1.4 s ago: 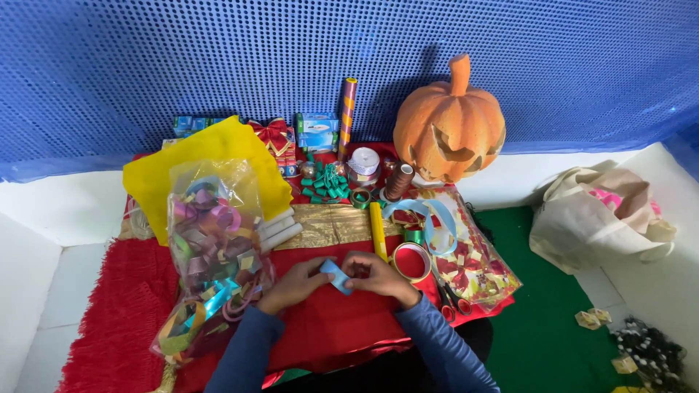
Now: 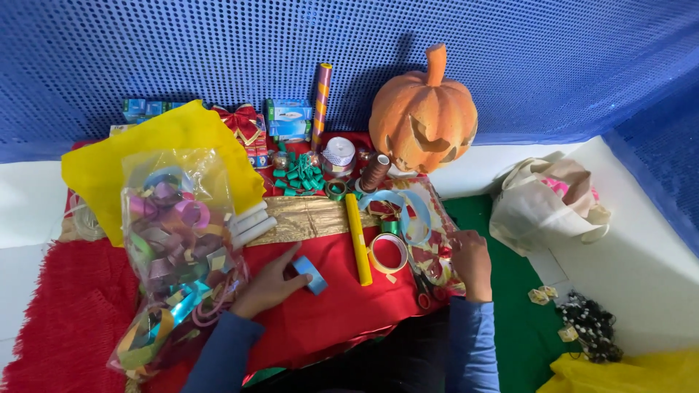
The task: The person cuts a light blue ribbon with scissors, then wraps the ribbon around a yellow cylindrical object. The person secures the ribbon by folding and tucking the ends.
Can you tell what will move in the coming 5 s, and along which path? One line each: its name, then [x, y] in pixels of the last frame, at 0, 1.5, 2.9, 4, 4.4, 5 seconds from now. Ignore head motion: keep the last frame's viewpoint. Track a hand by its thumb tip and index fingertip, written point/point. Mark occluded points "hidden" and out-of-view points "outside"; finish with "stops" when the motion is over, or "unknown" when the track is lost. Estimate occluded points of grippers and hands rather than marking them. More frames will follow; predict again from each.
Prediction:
small piece of beige tape: hidden [324, 296] [329, 276] [320, 268] [317, 266] [312, 266]
left hand: [313, 280]/[302, 245] [314, 277]/[298, 239] [314, 274]/[310, 250] [317, 274]/[311, 249] [318, 274]/[312, 248] [313, 263]/[312, 251]
right hand: [454, 243]/[449, 238] [327, 289]/[329, 295] [328, 274]/[328, 275] [318, 264]/[321, 265] stops

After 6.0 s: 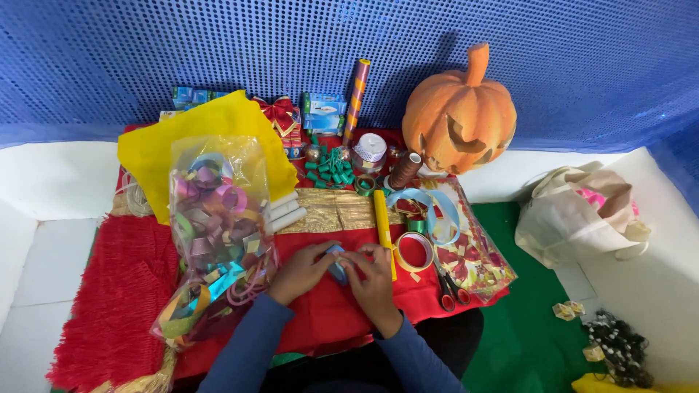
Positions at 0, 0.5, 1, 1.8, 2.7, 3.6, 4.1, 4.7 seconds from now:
light blue ribbon roll: [337, 264] [337, 264] [339, 264] [342, 262] [376, 229] [377, 155] [376, 128] [380, 135]
small piece of beige tape: hidden hidden [345, 261] [348, 260] [376, 221] hidden hidden hidden
left hand: [339, 249]/[338, 243] [343, 252]/[339, 243] [343, 253]/[339, 243] [342, 253]/[339, 244] [300, 224]/[318, 231] [311, 224]/[325, 234] [326, 231]/[329, 249] [334, 237]/[335, 245]
right hand: [343, 260]/[342, 254] [342, 262]/[344, 252] [349, 265]/[345, 250] [342, 281]/[358, 263] [386, 241]/[402, 216] [380, 168]/[382, 142] [378, 139]/[375, 125] [379, 157]/[380, 145]

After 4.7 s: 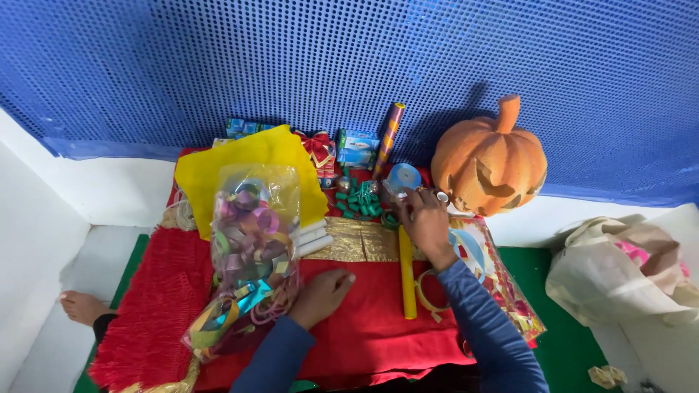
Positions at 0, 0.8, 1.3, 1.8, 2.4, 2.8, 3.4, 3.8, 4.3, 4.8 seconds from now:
yellow tube: [406, 272] [408, 274] [364, 296] [351, 300] stops
right hand: [403, 202]/[405, 190] [395, 275]/[405, 252] [351, 303]/[369, 265] [354, 304]/[356, 276] [345, 307]/[349, 280] stops

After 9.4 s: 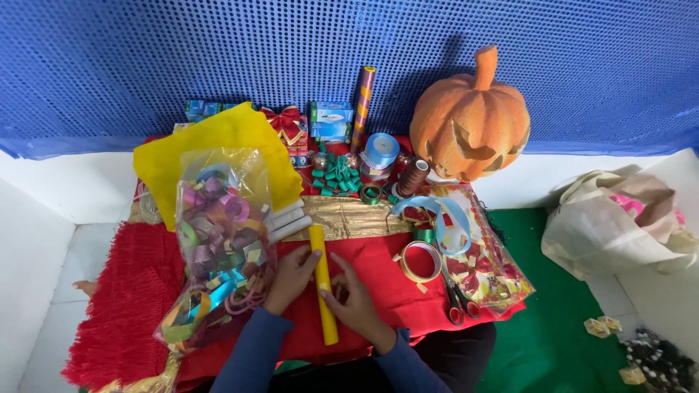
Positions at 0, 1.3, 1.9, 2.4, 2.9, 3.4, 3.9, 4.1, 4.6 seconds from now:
left hand: [320, 251]/[323, 258] [315, 245]/[321, 257] [318, 246]/[315, 265] [317, 245]/[320, 259] [313, 247]/[321, 256] [316, 264]/[328, 250] [336, 263]/[325, 250] [334, 260]/[323, 248] [326, 255]/[330, 256]
right hand: [321, 291]/[333, 255] [320, 294]/[333, 253] [322, 290]/[332, 253] [323, 292]/[332, 254] [329, 286]/[334, 253] [334, 284]/[339, 255] [419, 263]/[421, 247] [453, 261]/[455, 246] [468, 260]/[469, 258]

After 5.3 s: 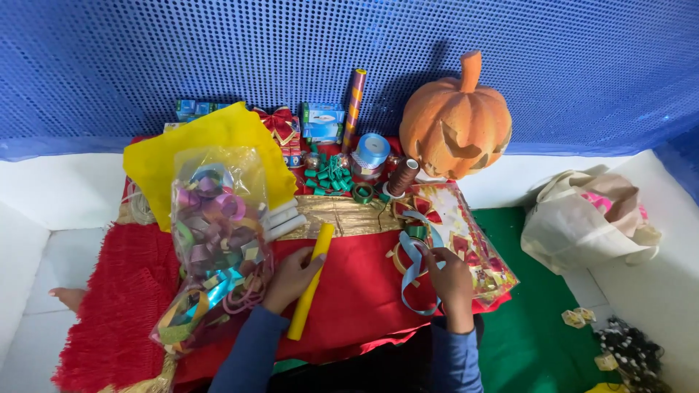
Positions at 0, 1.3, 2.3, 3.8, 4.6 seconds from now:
yellow tube: [311, 282] [310, 282] [302, 287] [302, 296] [306, 299]
light blue ribbon strip: [416, 260] [410, 284] stops
left hand: [324, 254]/[324, 253] [328, 244]/[319, 245] [302, 239]/[315, 257] [308, 240]/[321, 267] [325, 243]/[325, 270]
right hand: [426, 251]/[428, 255] [323, 255]/[322, 251] [329, 252]/[329, 236] [332, 250]/[339, 228] [329, 255]/[338, 230]

